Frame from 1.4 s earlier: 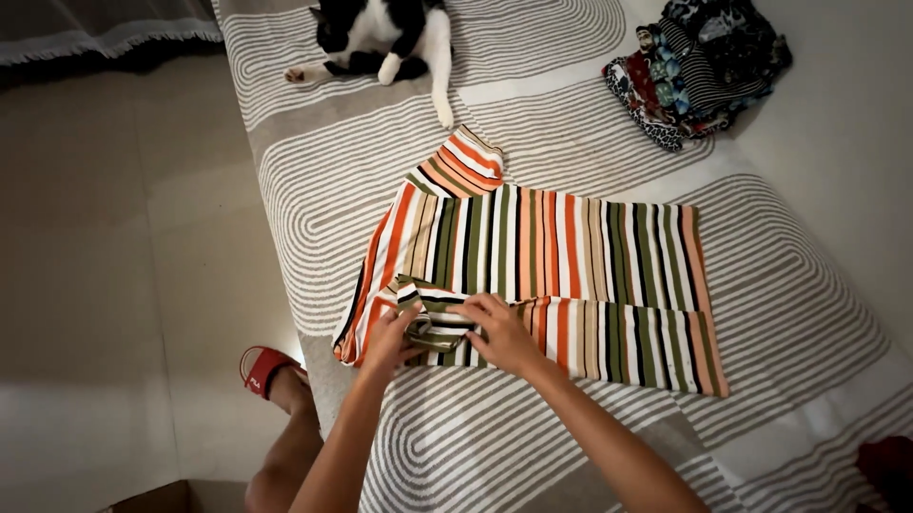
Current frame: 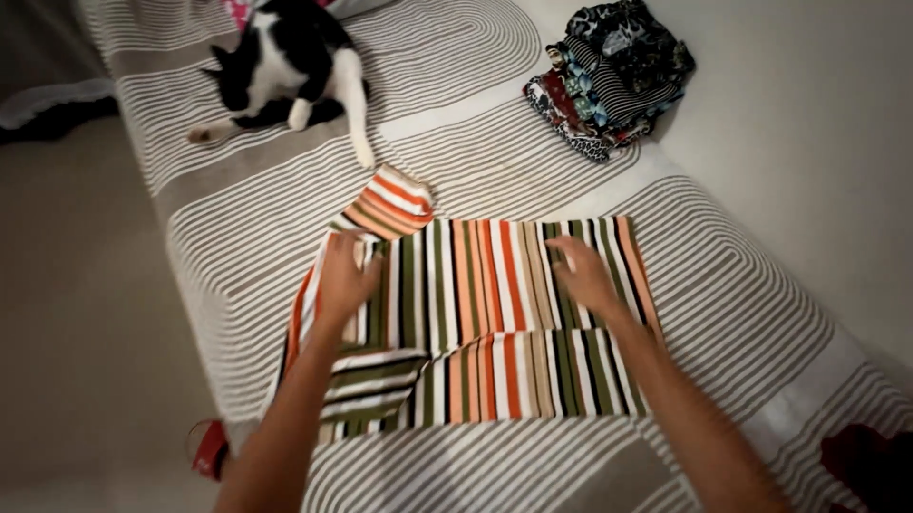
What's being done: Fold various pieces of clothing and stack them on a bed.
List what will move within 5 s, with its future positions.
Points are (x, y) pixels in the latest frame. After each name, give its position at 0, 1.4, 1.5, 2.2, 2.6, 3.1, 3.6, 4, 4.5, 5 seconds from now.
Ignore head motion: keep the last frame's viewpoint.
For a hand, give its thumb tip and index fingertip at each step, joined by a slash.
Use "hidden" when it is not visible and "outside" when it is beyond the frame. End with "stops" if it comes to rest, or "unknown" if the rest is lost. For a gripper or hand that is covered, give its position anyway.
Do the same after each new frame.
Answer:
multicolored striped shirt: (471, 313) (469, 341) (466, 341) (476, 347) (472, 346) (487, 339) stops
left hand: (377, 256)/(364, 231) (331, 361)/(323, 357) (319, 360)/(305, 349) (346, 347)/(343, 340) (321, 331)/(313, 323) (295, 304)/(291, 294) (310, 325)/(303, 307) (349, 341)/(339, 322) (347, 363)/(360, 336) (342, 348)/(334, 315)
right hand: (554, 264)/(547, 241) (649, 319)/(649, 317) (662, 318)/(663, 313) (652, 359)/(646, 343) (650, 354)/(642, 334) (537, 311)/(536, 284) (537, 306)/(536, 280) (408, 337)/(403, 300) (430, 346)/(413, 327) (420, 333)/(416, 300)

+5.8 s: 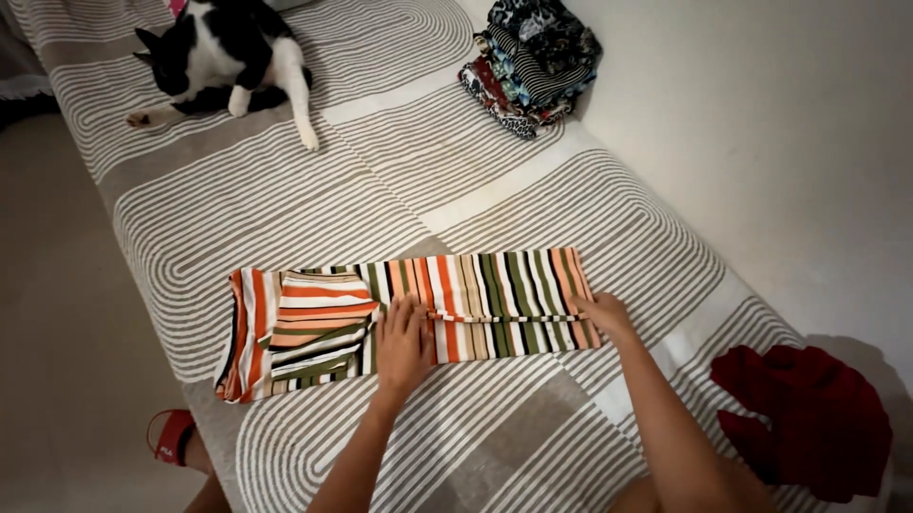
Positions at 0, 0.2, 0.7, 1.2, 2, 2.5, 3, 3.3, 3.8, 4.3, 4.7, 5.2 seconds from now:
multicolored striped shirt: (414, 313) (413, 314) (358, 324) (354, 322) (355, 319) (358, 314) (357, 315) (356, 315) (349, 317) (349, 315) (344, 313) (416, 324)
left hand: (427, 331)/(420, 303) (429, 338)/(425, 308) (406, 289)/(427, 297) (330, 306)/(337, 302) (327, 310)/(276, 296) (285, 314)/(275, 298) (293, 323)/(308, 299) (302, 326)/(311, 294) (280, 359)/(272, 298) (275, 345)/(261, 299) (290, 327)/(269, 300) (413, 343)/(399, 309)
right hand: (570, 296)/(583, 310) (568, 302)/(572, 303) (436, 336)/(407, 289) (479, 320)/(477, 289) (498, 320)/(491, 306) (500, 316)/(493, 303) (502, 314)/(495, 301) (505, 314)/(497, 302) (506, 314)/(499, 300) (507, 311)/(500, 298) (445, 298)/(445, 303) (489, 318)/(498, 302)

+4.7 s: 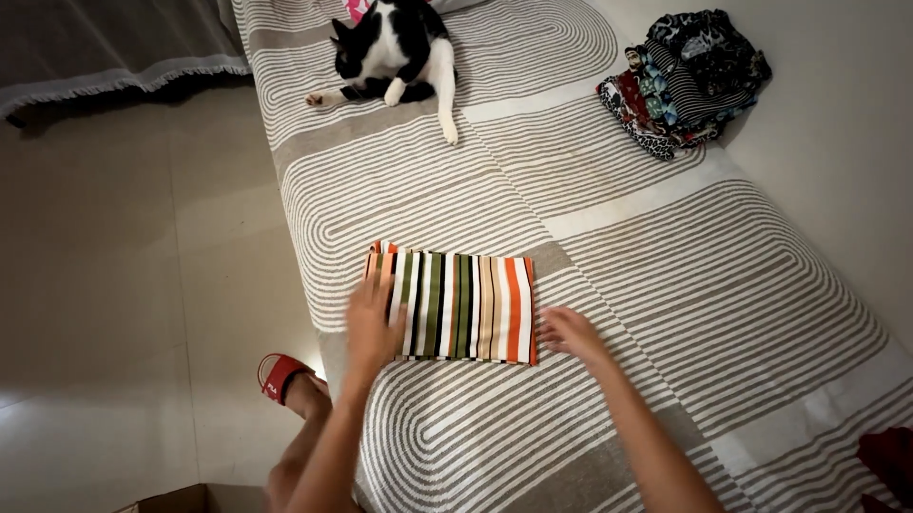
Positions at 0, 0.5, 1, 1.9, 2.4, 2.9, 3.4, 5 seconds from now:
multicolored striped shirt: (451, 305) (512, 336) (511, 347) (498, 340) (557, 355) (537, 431) (586, 452) outside
left hand: (402, 306)/(388, 277) (507, 349)/(499, 313) (493, 311)/(506, 302) (447, 328)/(419, 300) (472, 342)/(507, 322) (498, 420)/(495, 398) (545, 435)/(546, 405) unknown
right hand: (545, 313)/(541, 317) (587, 343)/(595, 329) (508, 351)/(503, 321) (514, 333)/(522, 336) (517, 390)/(519, 361) (587, 452)/(606, 425) (613, 424)/(585, 422) (770, 23)/(769, 21)

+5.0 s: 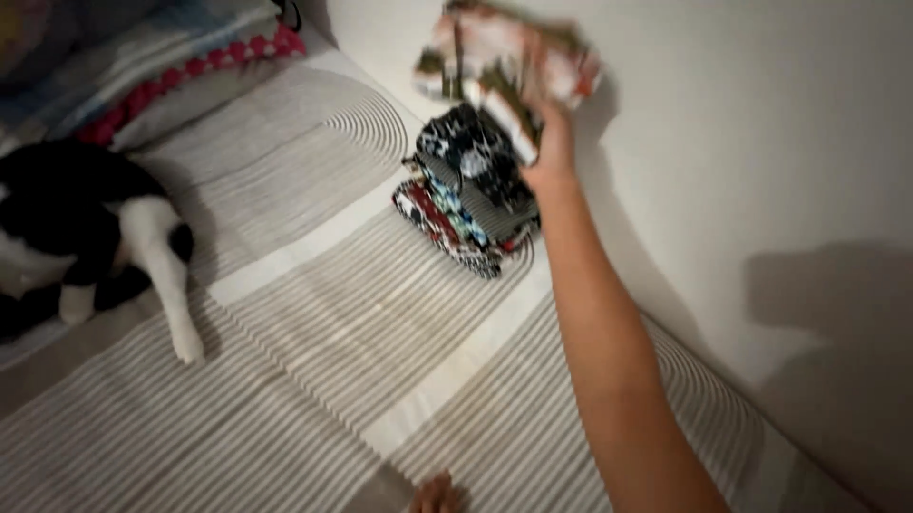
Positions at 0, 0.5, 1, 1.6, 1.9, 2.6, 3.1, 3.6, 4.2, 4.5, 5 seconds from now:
multicolored striped shirt: (502, 68) (511, 124) (498, 169) stops
right hand: (536, 100)/(536, 96) (520, 148)/(517, 141) (556, 201)/(548, 202) (676, 460)/(656, 438) outside/(788, 508) outside outside outside outside unknown

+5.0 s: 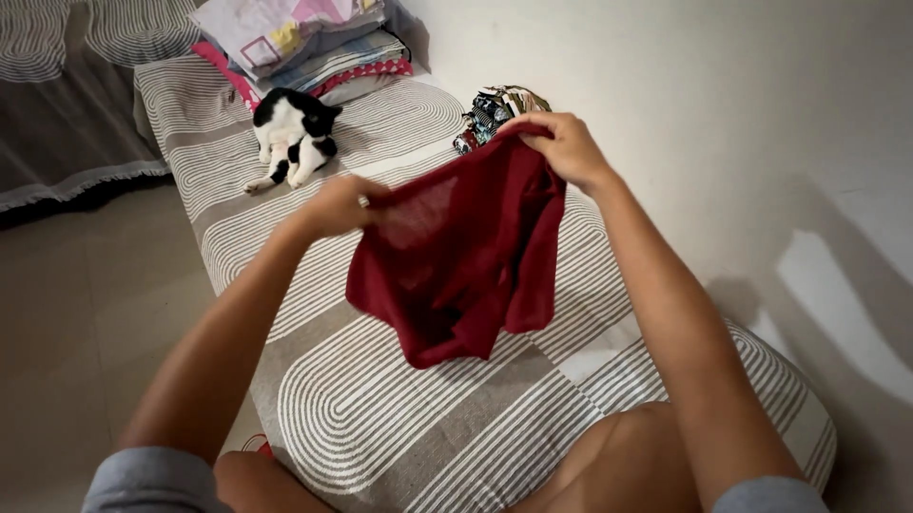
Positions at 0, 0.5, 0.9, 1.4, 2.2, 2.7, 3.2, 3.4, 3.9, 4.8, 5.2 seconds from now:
dark red buttoned blouse: (459, 249) (433, 207) (476, 260) (460, 233) (413, 126) (451, 175) (436, 201) (418, 192) (392, 194) (377, 234) (377, 253)
left hand: (389, 217)/(391, 200) (132, 224)/(130, 212) (316, 283)/(315, 253) (376, 139)/(382, 148) outside outside outside outside outside (254, 86)/(249, 86) (252, 134)/(248, 135)
right hand: (522, 134)/(503, 127) (660, 94)/(663, 80) (548, 128)/(536, 115) (536, 172)/(508, 100) outside (481, 76)/outside (440, 132)/(489, 38) (453, 71)/(469, 60) (486, 46)/(467, 19) (470, 110)/(463, 66) (461, 156)/(452, 104)

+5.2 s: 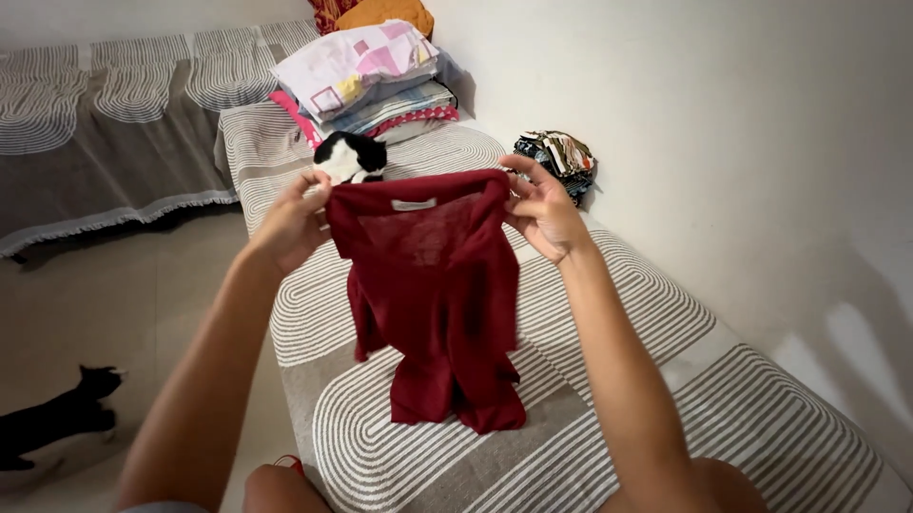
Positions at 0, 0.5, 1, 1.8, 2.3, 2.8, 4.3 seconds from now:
dark red buttoned blouse: (435, 292) (408, 322) (427, 362) (381, 359) (389, 389) (388, 397) (476, 156)
left hand: (328, 185)/(325, 185) (307, 198)/(305, 186) (401, 279)/(423, 294) (259, 268)/(272, 256) (276, 367)/(232, 365) (333, 427)/(308, 392) (248, 25)/(249, 21)
right hand: (510, 207)/(504, 161) (456, 282)/(451, 279) (411, 299)/(396, 274) (469, 402)/(480, 367) (497, 388)/(508, 370) (469, 395)/(473, 376) (731, 60)/(714, 50)

